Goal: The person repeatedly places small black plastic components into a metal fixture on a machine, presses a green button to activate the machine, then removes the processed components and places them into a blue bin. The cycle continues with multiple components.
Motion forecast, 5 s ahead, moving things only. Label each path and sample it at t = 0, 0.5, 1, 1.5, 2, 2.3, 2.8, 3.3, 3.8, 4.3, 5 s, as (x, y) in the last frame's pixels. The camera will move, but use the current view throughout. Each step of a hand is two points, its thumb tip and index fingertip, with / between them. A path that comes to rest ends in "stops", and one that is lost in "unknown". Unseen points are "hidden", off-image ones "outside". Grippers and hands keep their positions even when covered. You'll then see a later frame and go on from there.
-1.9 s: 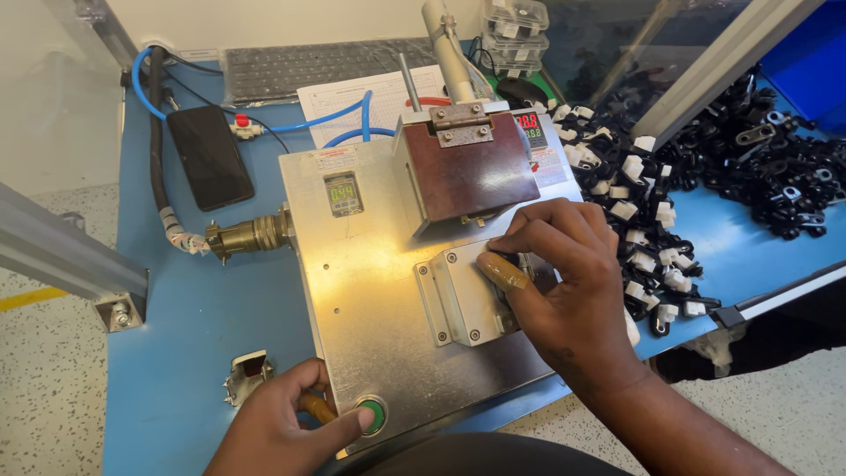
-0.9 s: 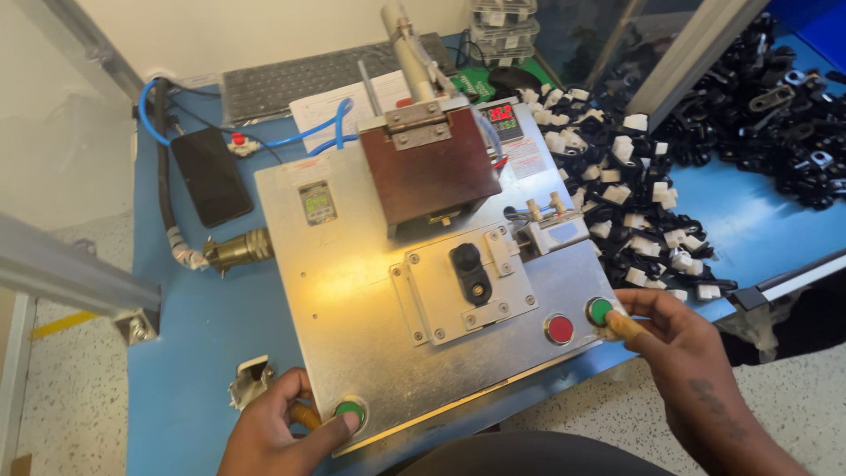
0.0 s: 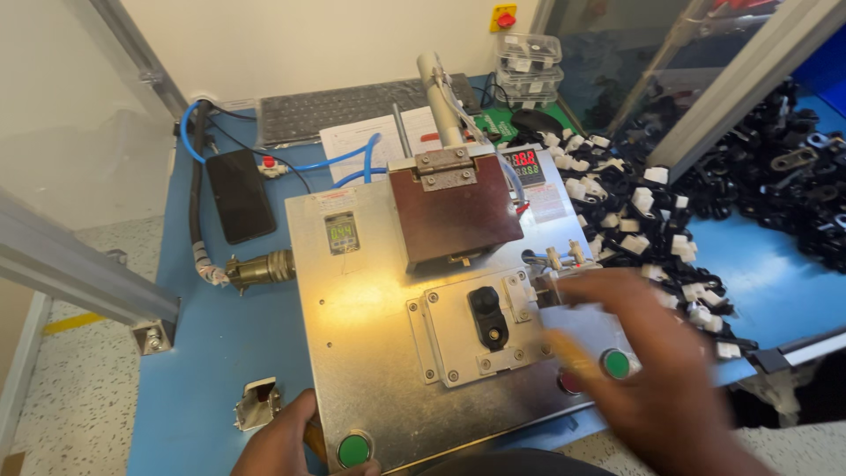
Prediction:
black plastic component: (488, 317) (493, 313) (481, 321) (477, 321) (487, 310) (487, 310) (487, 310) (487, 310) (488, 304) (499, 287) (277, 427)
left hand: (377, 456)/(343, 389) (376, 463)/(354, 390) outside/(359, 395) (360, 473)/(347, 391) (360, 457)/(335, 397) (360, 438)/(342, 411) (353, 430)/(331, 405) (384, 373)/(335, 323) (528, 296)/(498, 271) (533, 275)/(497, 270) (247, 384)/(256, 395)
right hand: (552, 350)/(563, 295) (489, 347)/(491, 312) (471, 318)/(479, 321) (457, 327)/(459, 317) (541, 374)/(545, 335) (613, 369)/(612, 356) (615, 360)/(612, 362) (587, 388)/(587, 353) (577, 393)/(579, 377) (590, 374)/(593, 363) (598, 192)/(589, 164)

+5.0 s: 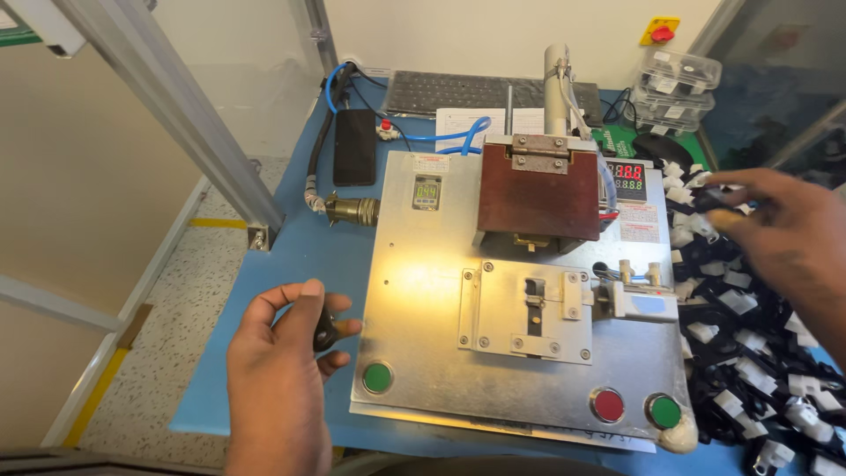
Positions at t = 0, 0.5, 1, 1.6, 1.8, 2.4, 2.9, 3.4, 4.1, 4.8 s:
black plastic component: (324, 331) (334, 378) (350, 360) (342, 356) (341, 354) (334, 347) (332, 353) (351, 361) (357, 370) (354, 363)
black plastic component: (716, 202) (587, 291) (538, 296) (545, 295) (546, 290) (545, 295) stops
left hand: (310, 280)/(315, 295) (385, 377)/(377, 358) (389, 376)/(395, 331) (392, 375)/(377, 359) (393, 374)/(380, 357) (387, 370)/(367, 361) (383, 367)/(372, 356) (403, 385)/(387, 352) (408, 395)/(396, 347) (402, 391)/(391, 338)
right hand: (715, 220)/(713, 187) (575, 300)/(574, 264) (522, 296)/(538, 262) (534, 301)/(545, 265) (534, 297)/(551, 263) (657, 401)/(692, 377) (666, 394)/(663, 388) (673, 363)/(709, 327) (546, 318)/(543, 289) (536, 298)/(547, 291)

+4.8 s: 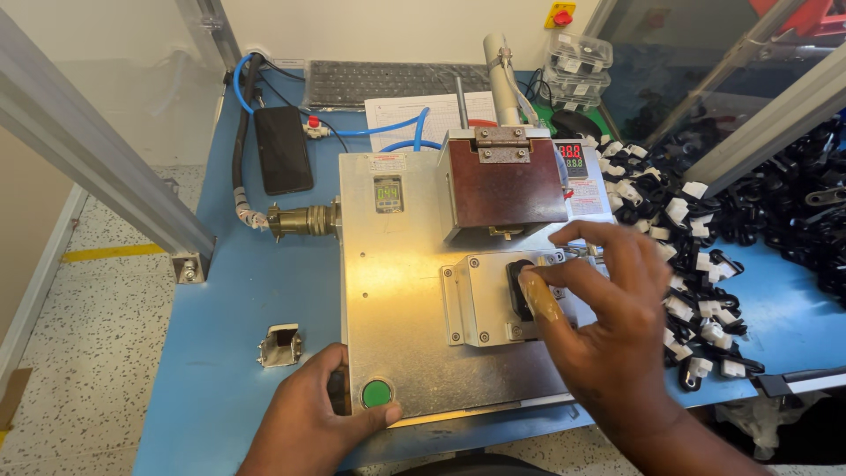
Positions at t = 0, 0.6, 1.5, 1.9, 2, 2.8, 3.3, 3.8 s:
black plastic component: (336, 387) (343, 381) (332, 386) (350, 347) (430, 314) (528, 245) (315, 397) hidden
black plastic component: (521, 287) (522, 282) (515, 287) (515, 287) (515, 287) (530, 238) (312, 356) (312, 404)
left hand: (401, 405)/(373, 353) (401, 401)/(377, 348) (383, 386)/(368, 362) (416, 346)/(380, 315) (488, 316)/(460, 290) (588, 226)/(561, 211) (364, 345)/(321, 344) (363, 381)/(340, 372)
right hand: (527, 287)/(536, 280) (522, 276)/(534, 272) (635, 355)/(632, 353) (593, 378)/(596, 351) (589, 384)/(593, 362) (604, 385)/(606, 365) (622, 255)/(633, 232) (593, 290)/(572, 252)

